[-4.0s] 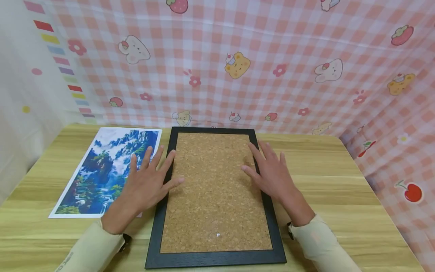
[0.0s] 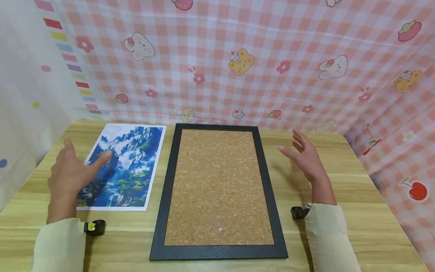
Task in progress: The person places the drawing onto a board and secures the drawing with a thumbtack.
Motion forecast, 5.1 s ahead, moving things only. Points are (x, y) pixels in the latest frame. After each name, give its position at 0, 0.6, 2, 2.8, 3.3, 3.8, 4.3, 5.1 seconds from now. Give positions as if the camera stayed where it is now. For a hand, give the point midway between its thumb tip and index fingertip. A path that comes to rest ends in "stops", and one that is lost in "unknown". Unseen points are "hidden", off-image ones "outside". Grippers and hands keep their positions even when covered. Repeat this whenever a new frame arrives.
blue mountain landscape drawing: (116, 163) (116, 163) (117, 163) (117, 161) (119, 159) (125, 153) (128, 155) (134, 162)
small silver thumbtack: hidden hidden hidden hidden (293, 149) (294, 146) (295, 145) (297, 137)
left hand: (91, 146) (93, 158) (93, 167) (83, 165) (83, 160) (90, 159) (93, 159) (101, 159)
right hand: (284, 137) (279, 146) (284, 153) (287, 150) (289, 147) (289, 146) (291, 145) (291, 137)

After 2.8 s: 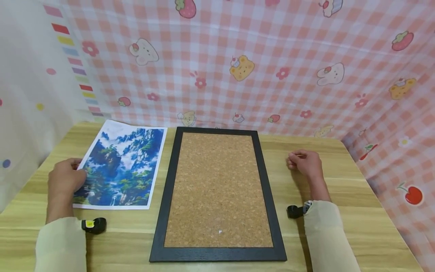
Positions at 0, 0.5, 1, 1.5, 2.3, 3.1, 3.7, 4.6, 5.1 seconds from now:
blue mountain landscape drawing: (118, 162) (121, 161) (126, 155) (130, 157) (135, 164) (141, 168) (143, 169) (149, 170) (151, 169)
small silver thumbtack: hidden (291, 153) (293, 149) (294, 149) (295, 141) (291, 140) (290, 138) stops
left hand: (84, 166) (84, 161) (91, 161) (94, 160) (103, 161) (112, 162) (115, 162) (121, 164) (123, 164)
right hand: (286, 154) (288, 150) (288, 149) (290, 148) (290, 141) (287, 141) (286, 140) stops

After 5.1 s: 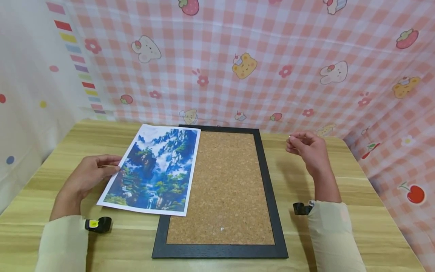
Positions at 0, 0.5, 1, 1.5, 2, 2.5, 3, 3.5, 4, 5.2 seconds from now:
blue mountain landscape drawing: (154, 167) (158, 167) (164, 169) (167, 169) (172, 170) (177, 171) (182, 171) (186, 171) (190, 173) (199, 174)
small silver thumbtack: (290, 136) (289, 135) (288, 135) (287, 134) (285, 135) (283, 134) (282, 135) (281, 134) (280, 134) (275, 134)
left hand: (126, 162) (130, 161) (135, 164) (138, 166) (143, 168) (147, 167) (153, 168) (156, 167) (160, 168) (169, 169)
right hand: (284, 138) (284, 136) (284, 136) (282, 136) (281, 135) (279, 135) (279, 135) (278, 135) (276, 136) (271, 136)

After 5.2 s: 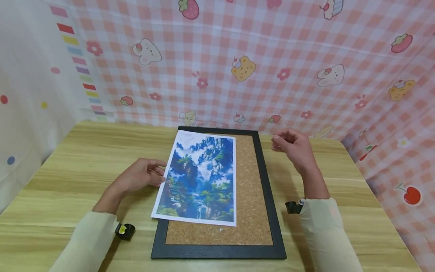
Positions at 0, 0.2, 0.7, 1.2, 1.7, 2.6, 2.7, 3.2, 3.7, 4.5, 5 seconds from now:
blue mountain landscape drawing: (198, 175) (199, 176) (201, 176) (204, 176) (205, 176) (208, 176) (209, 176) (210, 177) stops
small silver thumbtack: (273, 135) (272, 136) (269, 135) (265, 132) (259, 131) (251, 129) (250, 129) (243, 130) (235, 130) (224, 130) (221, 132)
left hand: (168, 170) (168, 170) (171, 170) (173, 170) (175, 170) (177, 172) (177, 172) (179, 171) stops
right hand: (270, 137) (269, 137) (266, 136) (262, 133) (258, 131) (249, 129) (248, 129) (242, 130) (234, 130) (223, 130) (220, 133)

